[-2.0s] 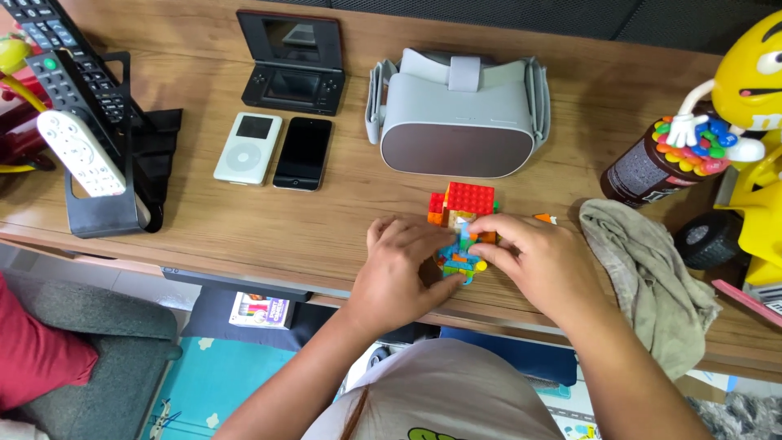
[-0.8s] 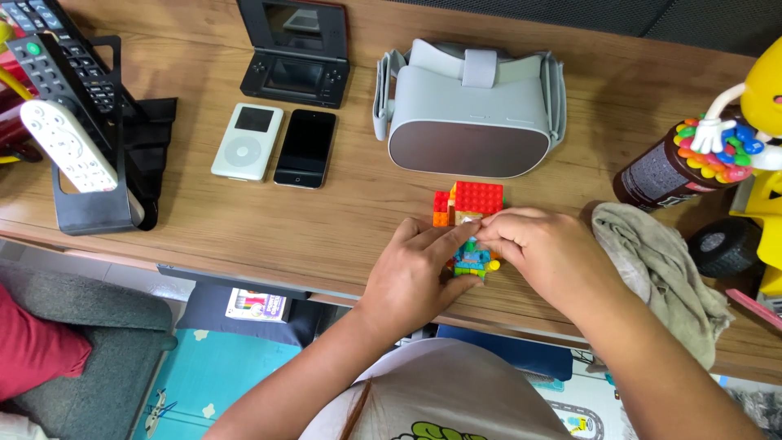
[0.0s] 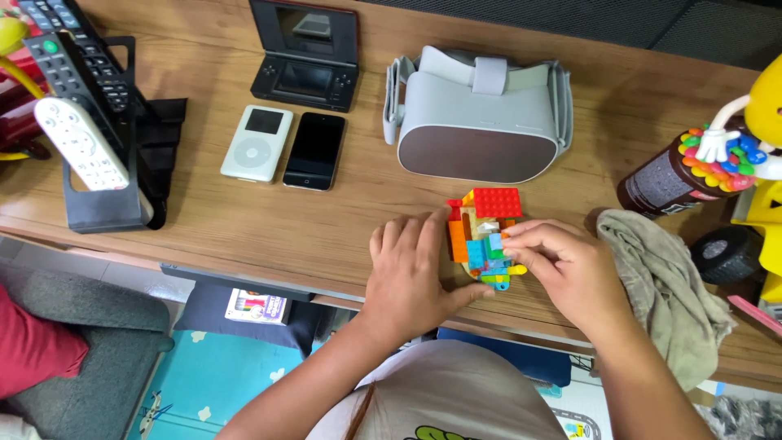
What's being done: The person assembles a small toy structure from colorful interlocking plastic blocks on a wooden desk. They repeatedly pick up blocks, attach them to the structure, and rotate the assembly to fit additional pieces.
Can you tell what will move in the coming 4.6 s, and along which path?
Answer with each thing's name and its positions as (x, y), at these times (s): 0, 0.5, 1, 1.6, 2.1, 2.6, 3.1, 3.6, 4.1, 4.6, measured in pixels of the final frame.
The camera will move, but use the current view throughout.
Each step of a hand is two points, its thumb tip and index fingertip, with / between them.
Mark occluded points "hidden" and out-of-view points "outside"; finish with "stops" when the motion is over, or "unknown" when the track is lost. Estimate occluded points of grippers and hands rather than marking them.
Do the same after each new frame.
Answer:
multicolored toy block structure: (485, 237) (511, 233) (548, 274) (563, 284) (535, 248) (513, 234) (508, 235) (499, 238) stops
left hand: (489, 293)/(444, 210) (518, 290)/(485, 211) (503, 298)/(514, 253) (507, 303)/(530, 266) (523, 322)/(487, 222) (514, 298)/(493, 240) (522, 307)/(501, 248) (500, 289)/(487, 263) (503, 271)/(491, 243) (502, 276)/(494, 238)
right hand: (507, 249)/(505, 250) (518, 269)/(533, 262) (555, 318)/(526, 220) (567, 323)/(545, 252) (566, 284)/(514, 259) (552, 222)/(540, 184) (530, 251)/(531, 208) (517, 264)/(509, 236) (511, 254)/(505, 239) (526, 244)/(519, 235)

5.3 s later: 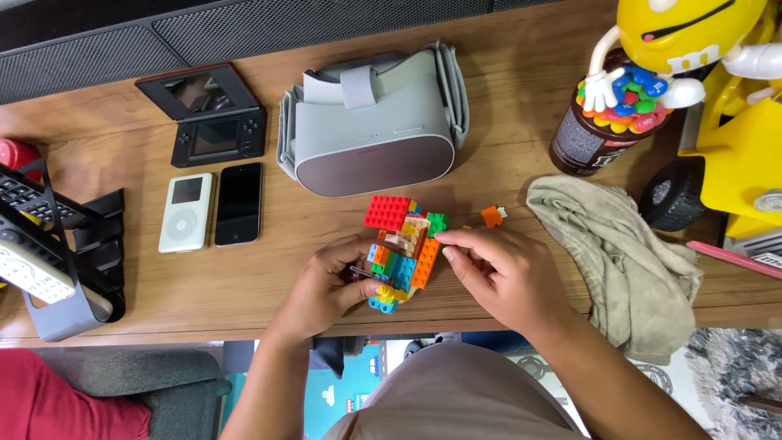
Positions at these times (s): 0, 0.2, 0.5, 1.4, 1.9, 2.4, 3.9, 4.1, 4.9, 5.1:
multicolored toy block structure: (402, 251) (400, 249) (403, 247) (396, 244) (394, 247) (396, 247) (376, 258) (376, 258) (392, 253) (390, 252)
orange block: (491, 216) (491, 216) (491, 216) (491, 216) (491, 216) (488, 218) (437, 286) (433, 301) (386, 240) (394, 246)
left hand: (398, 289)/(401, 248) (396, 286)/(394, 247) (406, 287)/(394, 248) (402, 294)/(389, 270) (396, 298)/(385, 275) (395, 293)/(388, 279) (418, 314)/(413, 300) (405, 324)/(406, 315) (377, 258)/(377, 243) (388, 262)/(390, 249)
right hand: (450, 247)/(441, 236) (448, 248)/(441, 237) (445, 246)/(437, 235) (429, 253)/(429, 248) (497, 221)/(492, 210) (500, 225)/(488, 204) (437, 312)/(436, 281) (426, 319)/(426, 300) (406, 243)/(402, 237) (404, 248)/(396, 247)

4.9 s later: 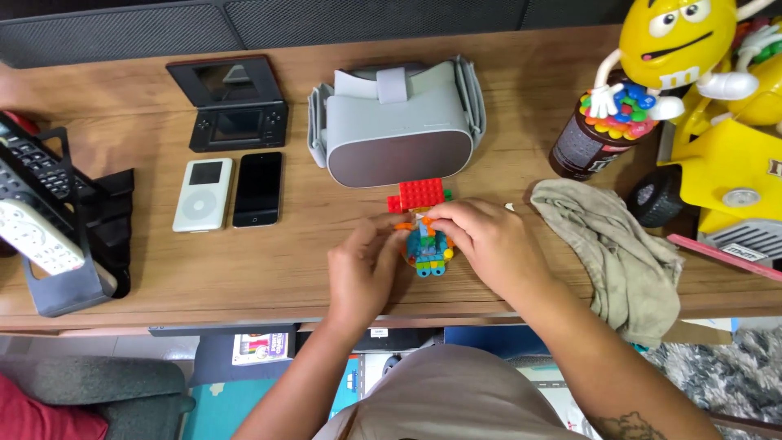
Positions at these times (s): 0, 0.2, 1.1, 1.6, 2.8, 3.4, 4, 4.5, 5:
orange block: (404, 226) (409, 234) (409, 230) (412, 230) (424, 230) (421, 228) hidden hidden hidden
left hand: (406, 234)/(407, 221) (414, 240)/(417, 228) (415, 233)/(411, 226) (417, 236)/(414, 223) (423, 237)/(424, 224) (422, 234)/(419, 223) (419, 237)/(425, 228) (427, 236)/(432, 224) (427, 230)/(434, 228)
right hand: (434, 221)/(432, 214) (433, 224)/(426, 223) (440, 225)/(423, 221) (442, 222)/(424, 209) (434, 235)/(431, 233) (438, 226)/(430, 224) (519, 196)/(503, 187) (486, 222)/(476, 207) (473, 226)/(465, 214)

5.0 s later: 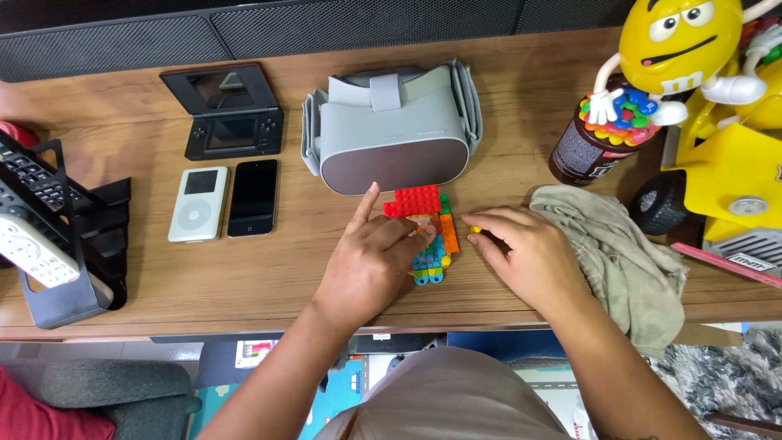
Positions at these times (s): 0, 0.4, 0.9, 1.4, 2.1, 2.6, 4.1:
yellow block: (475, 229) (478, 228) (481, 223) (481, 232) (481, 243) (481, 243) hidden
tiny gray block piece: hidden hidden hidden hidden (548, 218) (518, 225) hidden
left hand: (426, 240)/(432, 237) (415, 239)/(431, 232) (422, 241)/(431, 232) (436, 248)/(427, 224) (424, 243)/(416, 225) (425, 247)/(415, 227) (426, 255)/(411, 237)
right hand: (474, 234)/(465, 222) (475, 233)/(466, 220) (482, 229)/(486, 214) (471, 245)/(470, 242) (543, 208)/(544, 198) (524, 239)/(526, 234) (415, 239)/(402, 232)

